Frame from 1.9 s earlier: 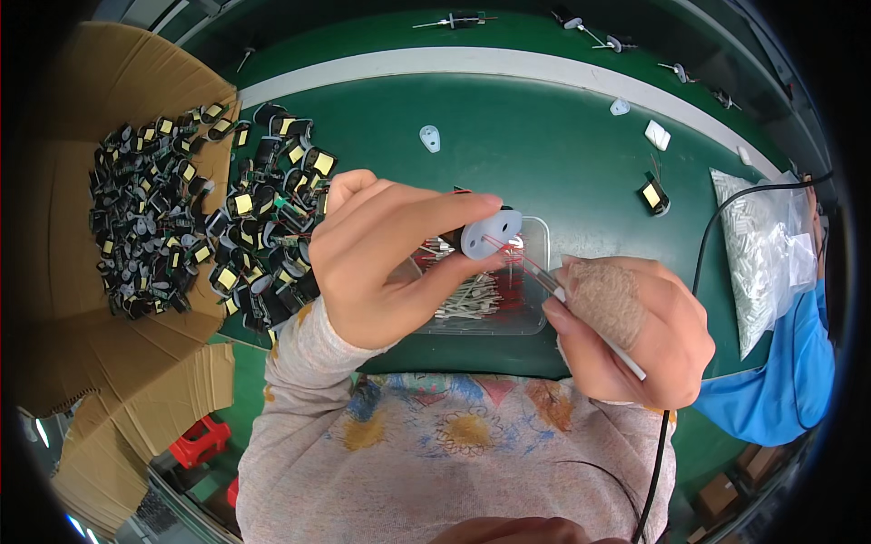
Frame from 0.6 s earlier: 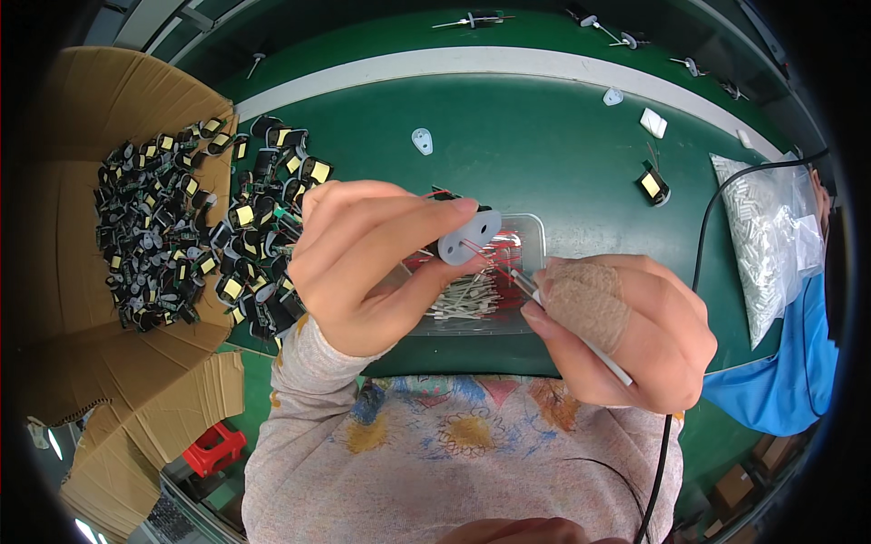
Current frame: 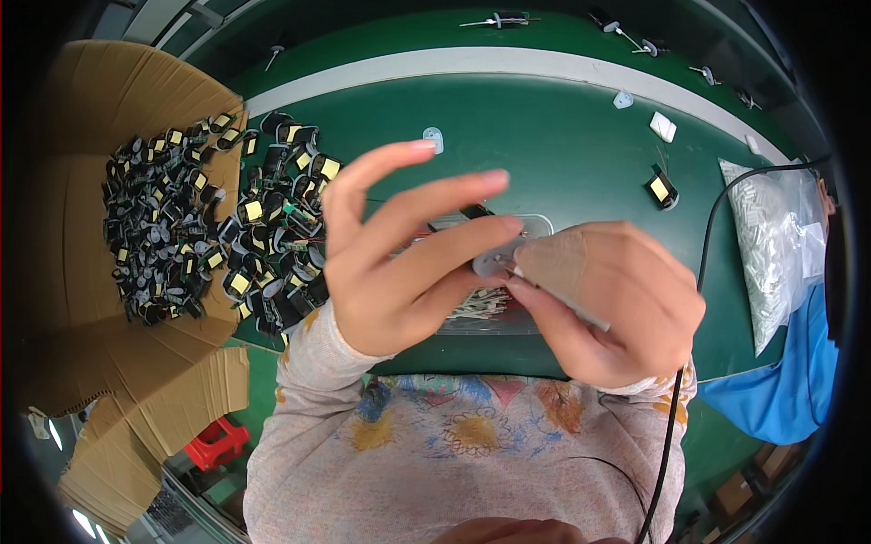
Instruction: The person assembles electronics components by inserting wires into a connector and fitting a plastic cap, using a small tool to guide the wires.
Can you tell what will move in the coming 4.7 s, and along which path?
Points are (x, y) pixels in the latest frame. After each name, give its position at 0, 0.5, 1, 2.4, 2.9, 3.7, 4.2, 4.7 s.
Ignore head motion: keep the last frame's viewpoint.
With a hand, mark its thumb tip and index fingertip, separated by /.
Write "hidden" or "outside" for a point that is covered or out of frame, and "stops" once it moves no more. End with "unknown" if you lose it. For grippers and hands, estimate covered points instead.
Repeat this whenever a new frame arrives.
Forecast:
black battery module with gray cap: (493, 248) (490, 266) (479, 254) (534, 29) stops
white rod with red wires: (536, 283) (536, 279) (518, 256) (564, 41) stops
black battery module with gray cap: hidden (322, 210) (322, 210) hidden hidden (433, 196) (433, 213) (444, 212)
white rod with red wires: hidden hidden hidden hidden (432, 235) (614, 261) (556, 267) (535, 274)
left hand: (483, 266)/(503, 220) (498, 302)/(466, 267) (494, 274)/(464, 248) (348, 193)/(347, 192) (341, 198)/(327, 181) (448, 214)/(447, 162) (461, 227)/(459, 188) (462, 222)/(456, 189)
right hand: (532, 284)/(548, 263) (561, 335)/(562, 269) (538, 272)/(518, 242) (477, 263)/(466, 254) (477, 246)/(452, 219) (587, 278)/(624, 247) (523, 275)/(549, 255) (541, 281)/(561, 271)

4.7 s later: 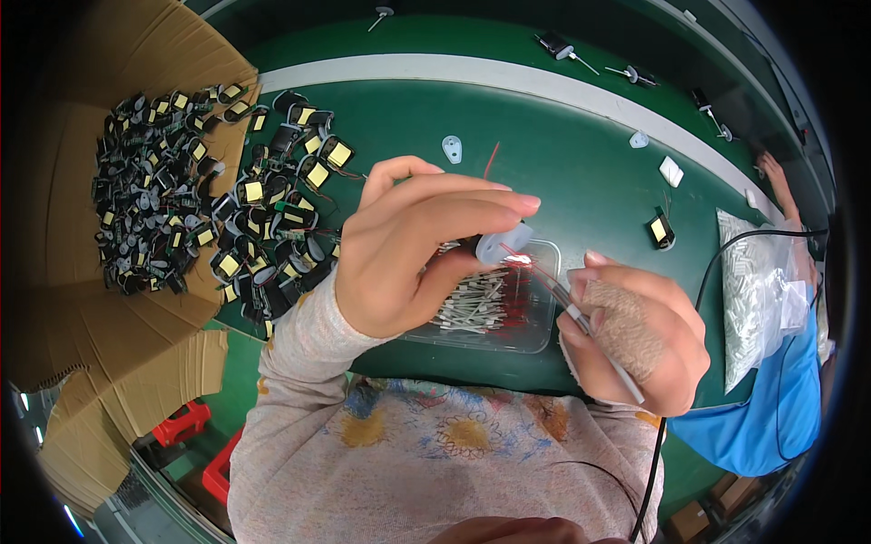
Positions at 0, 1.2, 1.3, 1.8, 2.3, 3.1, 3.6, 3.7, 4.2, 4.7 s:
black battery module with gray cap: (499, 243) (499, 265) (501, 266) (476, 277) (416, 120) (500, 39) stops
white rod with red wires: (577, 316) (558, 269) (556, 269) (516, 281) (461, 106) (524, 54) stops
black battery module with gray cap: hidden hidden hidden hidden hidden (401, 147) (408, 158) (401, 155) (502, 290) (508, 291)
white rod with red wires: hidden hidden hidden hidden hidden hidden hidden (455, 278) (568, 238) (565, 241)
left hand: (491, 245)/(500, 217) (514, 287)/(491, 252) (508, 285)/(490, 254) (492, 283)/(471, 260) (410, 126)/(388, 93) (396, 167)/(413, 111) (435, 186)/(420, 113) (430, 190)/(420, 120) (498, 336)/(513, 279) (503, 320)/(520, 269)
right hand: (560, 312)/(591, 311) (561, 272)/(574, 245) (561, 283)/(564, 248) (537, 293)/(525, 257) (484, 98)/(471, 100) (513, 284)/(484, 273) (483, 289)/(466, 276) (479, 295)/(474, 285) (581, 236)/(575, 213) (560, 253)/(560, 221)

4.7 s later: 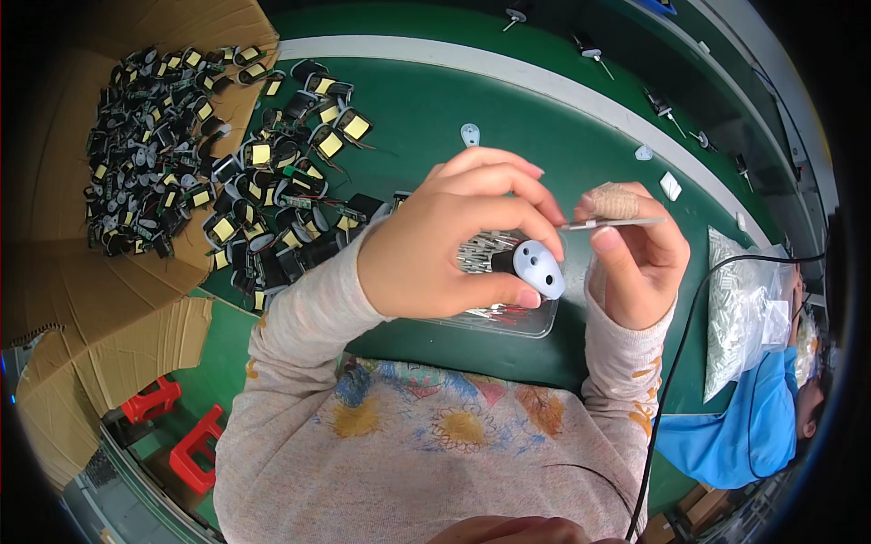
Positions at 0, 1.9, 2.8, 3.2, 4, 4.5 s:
black battery module with gray cap: (532, 268) (533, 307) (537, 256) (536, 260) (531, 258) (533, 268)
white rod with red wires: (593, 223) (608, 275) (657, 311) (634, 285) (613, 344) (640, 314)
left hand: (524, 298)/(547, 248) (523, 349)/(549, 293) (529, 286)/(552, 235) (528, 275)/(547, 233) (523, 269)/(538, 228) (524, 278)/(540, 234)
right hand: (587, 234)/(592, 204) (593, 270)/(628, 254) (627, 308)/(666, 296) (603, 280)/(644, 274) (566, 332)/(600, 322) (592, 301)/(641, 290)

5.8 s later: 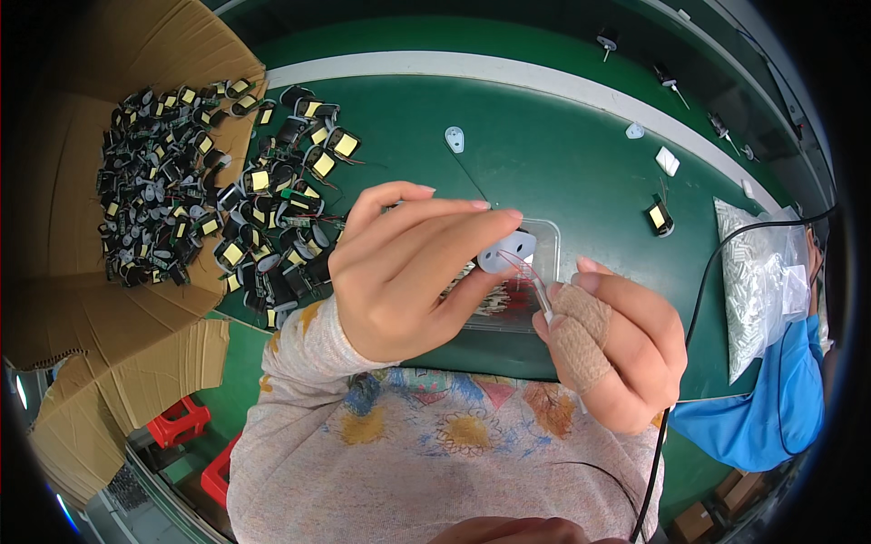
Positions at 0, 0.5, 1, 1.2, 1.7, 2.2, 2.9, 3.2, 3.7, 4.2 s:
black battery module with gray cap: (502, 252) (500, 257) (502, 259) (502, 260) (492, 290) (519, 288) (473, 240) (425, 219) (438, 78) (543, 40)
white rod with red wires: (548, 313) (541, 318) (542, 323) (542, 323) (554, 291) (557, 295) (527, 235) (504, 208) (473, 70) (570, 50)
left hand: (485, 258)/(502, 216) (486, 261)/(499, 218) (489, 264)/(498, 219) (487, 263)/(499, 220) (505, 286)/(509, 234) (506, 315)/(490, 273) (508, 251)/(483, 218) (492, 231)/(469, 189) (353, 105)/(344, 83) (327, 155)/(338, 141)
right hand: (538, 308)/(565, 317) (531, 312)/(555, 326) (545, 339)/(546, 323) (545, 339)/(546, 323) (551, 290)/(566, 266) (572, 328)/(573, 271) (553, 248)/(542, 222) (534, 196)/(535, 184) (509, 63)/(502, 68) (553, 58)/(555, 30)

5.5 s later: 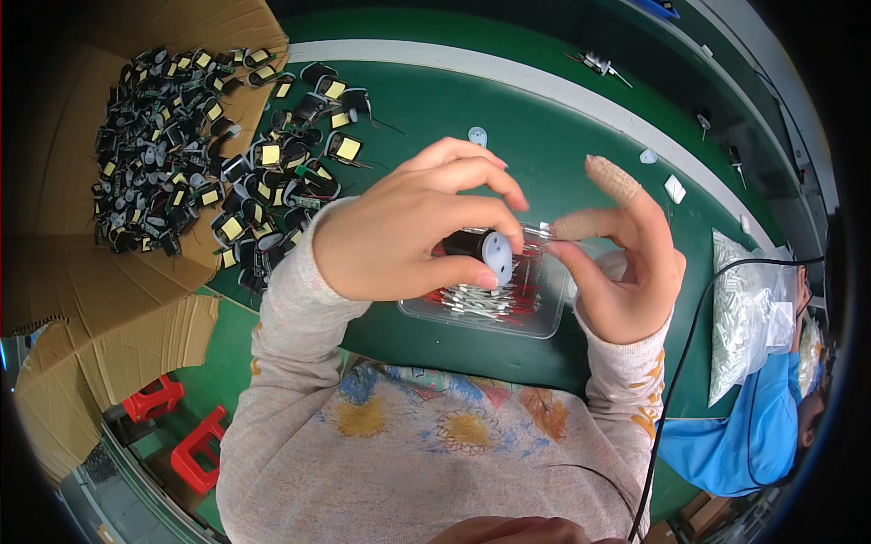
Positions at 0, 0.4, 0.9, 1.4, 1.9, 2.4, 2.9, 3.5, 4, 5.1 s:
black battery module with gray cap: (482, 252) (502, 263) (535, 217) (544, 231) (546, 234) (558, 231) (561, 232) (562, 234) (573, 235) (568, 253)
white rod with red wires: (544, 233) (564, 238) (664, 273) (639, 303) (634, 301) (623, 295) (625, 294) (626, 292) (617, 298) (606, 269)
left hand: (484, 290)/(509, 248) (498, 308)/(525, 260) (530, 244)/(542, 183) (539, 260)/(539, 206) (537, 259)/(544, 206) (536, 244)/(544, 209) (518, 238)/(536, 211) (514, 242)/(529, 214) (525, 247)/(533, 214) (539, 290)/(525, 248)
right hand: (557, 240)/(598, 160) (552, 253)/(564, 216) (640, 289)/(669, 268) (584, 316)/(626, 297) (578, 315)/(624, 292) (574, 306)/(614, 283) (580, 303)/(625, 282) (578, 305)/(618, 282) (571, 311)/(612, 292) (586, 301)/(599, 269)

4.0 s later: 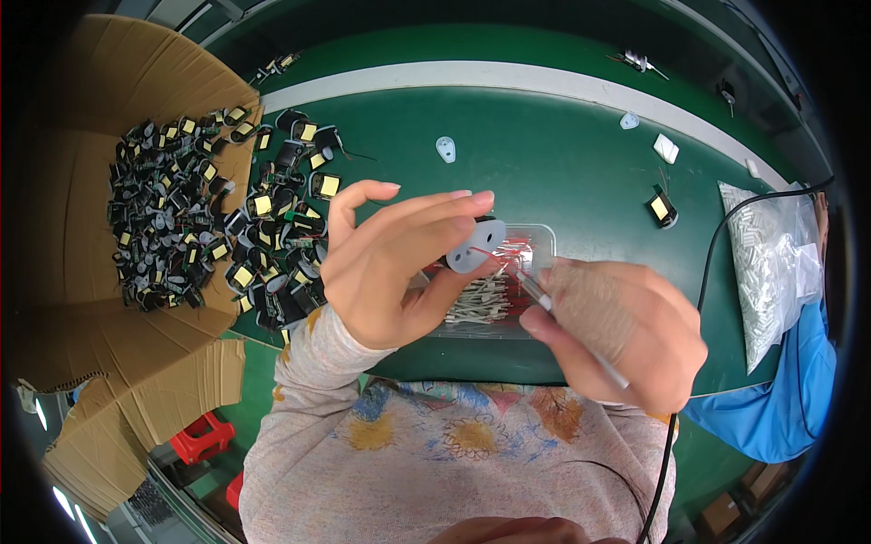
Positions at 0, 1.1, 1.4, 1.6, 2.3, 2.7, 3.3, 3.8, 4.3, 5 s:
black battery module with gray cap: (472, 245) (462, 267) (446, 288) (443, 286) (437, 70) (504, 44) stops
white rod with red wires: (546, 301) (527, 271) (504, 283) (497, 281) (476, 69) (530, 60) stops
black battery module with gray cap: (327, 139) (327, 139) (327, 139) (327, 139) hidden hidden (319, 119) (399, 188) (474, 304) (466, 282)
white rod with red wires: hidden hidden hidden hidden hidden hidden hidden (507, 243) (545, 246) (566, 233)
left hand: (480, 255)/(463, 224) (496, 296)/(466, 259) (491, 301)/(473, 265) (492, 296)/(471, 268) (331, 121)/(318, 108) (345, 144)/(336, 131) (333, 131)/(328, 112) (415, 212)/(411, 132) (474, 354)/(513, 299) (478, 319)/(508, 268)
right hand: (531, 313)/(557, 290) (552, 298)/(548, 265) (548, 296)/(525, 259) (532, 291)/(515, 262) (513, 66)/(504, 69) (546, 59)/(561, 29) (480, 268)/(462, 259) (517, 221)/(506, 183) (585, 229)/(584, 175) (554, 249)/(566, 218)

